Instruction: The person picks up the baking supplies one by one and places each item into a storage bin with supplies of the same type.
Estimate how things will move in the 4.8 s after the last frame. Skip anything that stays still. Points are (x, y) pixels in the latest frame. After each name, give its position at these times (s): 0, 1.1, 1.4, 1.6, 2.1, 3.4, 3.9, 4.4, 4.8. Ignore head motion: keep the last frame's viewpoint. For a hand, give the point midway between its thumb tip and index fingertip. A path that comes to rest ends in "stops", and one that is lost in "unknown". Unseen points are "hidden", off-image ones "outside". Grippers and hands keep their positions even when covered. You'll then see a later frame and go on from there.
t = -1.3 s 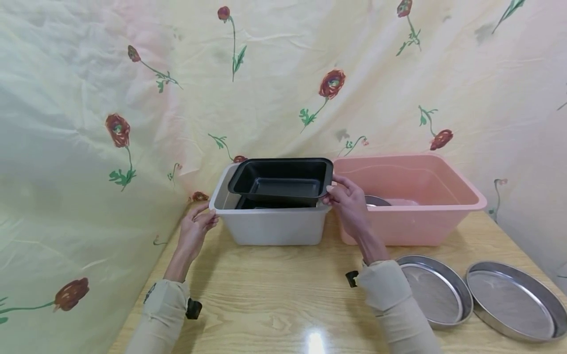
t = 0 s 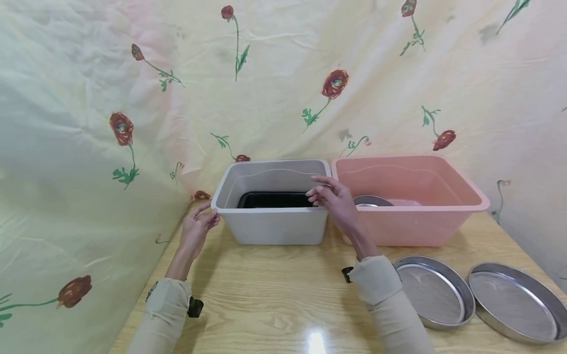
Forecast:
left hand: (224, 206) (224, 207) (224, 208) (223, 211) (236, 224) (301, 243) (330, 249) (353, 256) (368, 263)
right hand: (323, 182) (355, 188) (370, 190) (378, 194) (394, 202) (450, 219) (470, 220) (480, 219) (489, 218)

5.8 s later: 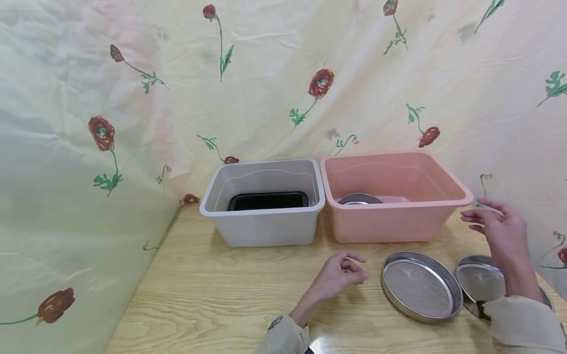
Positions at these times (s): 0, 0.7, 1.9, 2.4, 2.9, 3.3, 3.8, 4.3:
left hand: (376, 268) (383, 269) (389, 276) (393, 276) (395, 276) (396, 276) stops
right hand: (487, 201) (480, 197) stops

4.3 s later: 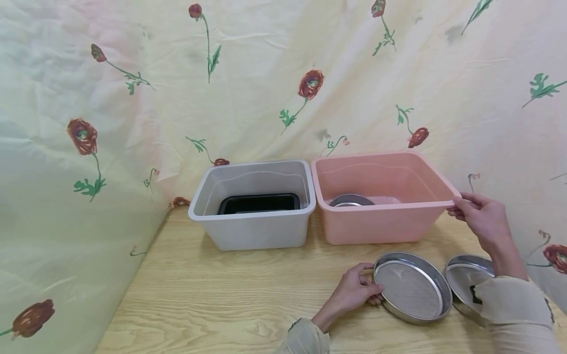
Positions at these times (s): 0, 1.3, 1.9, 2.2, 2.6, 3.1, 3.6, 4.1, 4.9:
round metal sieve: (413, 288) (415, 293) (417, 290) (419, 290) (416, 286) (415, 283) (415, 280) (415, 276) (415, 264)
left hand: (391, 278) (391, 281) (393, 278) (393, 277) (390, 273) (388, 270) (388, 266) (388, 262) (386, 250)

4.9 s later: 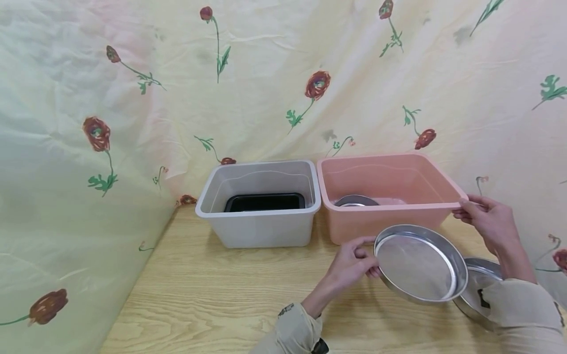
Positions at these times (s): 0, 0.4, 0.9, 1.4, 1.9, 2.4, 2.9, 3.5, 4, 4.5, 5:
round metal sieve: (420, 265) (419, 259) (420, 252) (418, 248) (416, 242) (415, 238) (415, 230) (411, 222) (408, 214) (403, 207) (395, 199)
left hand: (390, 250) (390, 245) (390, 240) (389, 235) (387, 229) (386, 225) (385, 220) (381, 212) (379, 207) (376, 201) (372, 195)

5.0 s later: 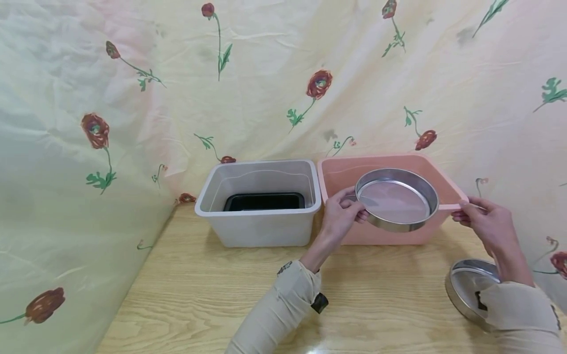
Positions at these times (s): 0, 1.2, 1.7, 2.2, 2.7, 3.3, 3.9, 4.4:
round metal sieve: (396, 200) (390, 191) (382, 187) (379, 182) (377, 181) (381, 180) (381, 198) (381, 198)
left hand: (373, 196) (369, 188) (364, 185) (362, 182) stops

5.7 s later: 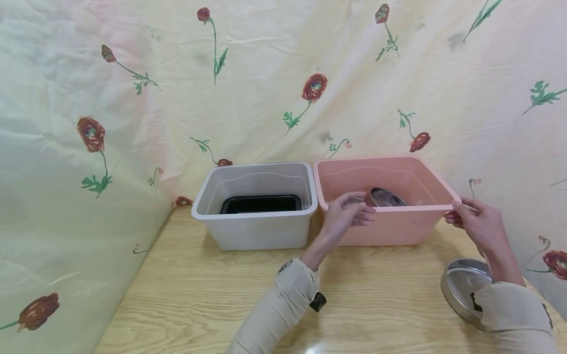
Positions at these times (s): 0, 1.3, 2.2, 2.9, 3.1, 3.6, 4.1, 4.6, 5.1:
left hand: (377, 199) (409, 238) (423, 259) (432, 270) (434, 272) (438, 275) (445, 279) (450, 281) (454, 283)

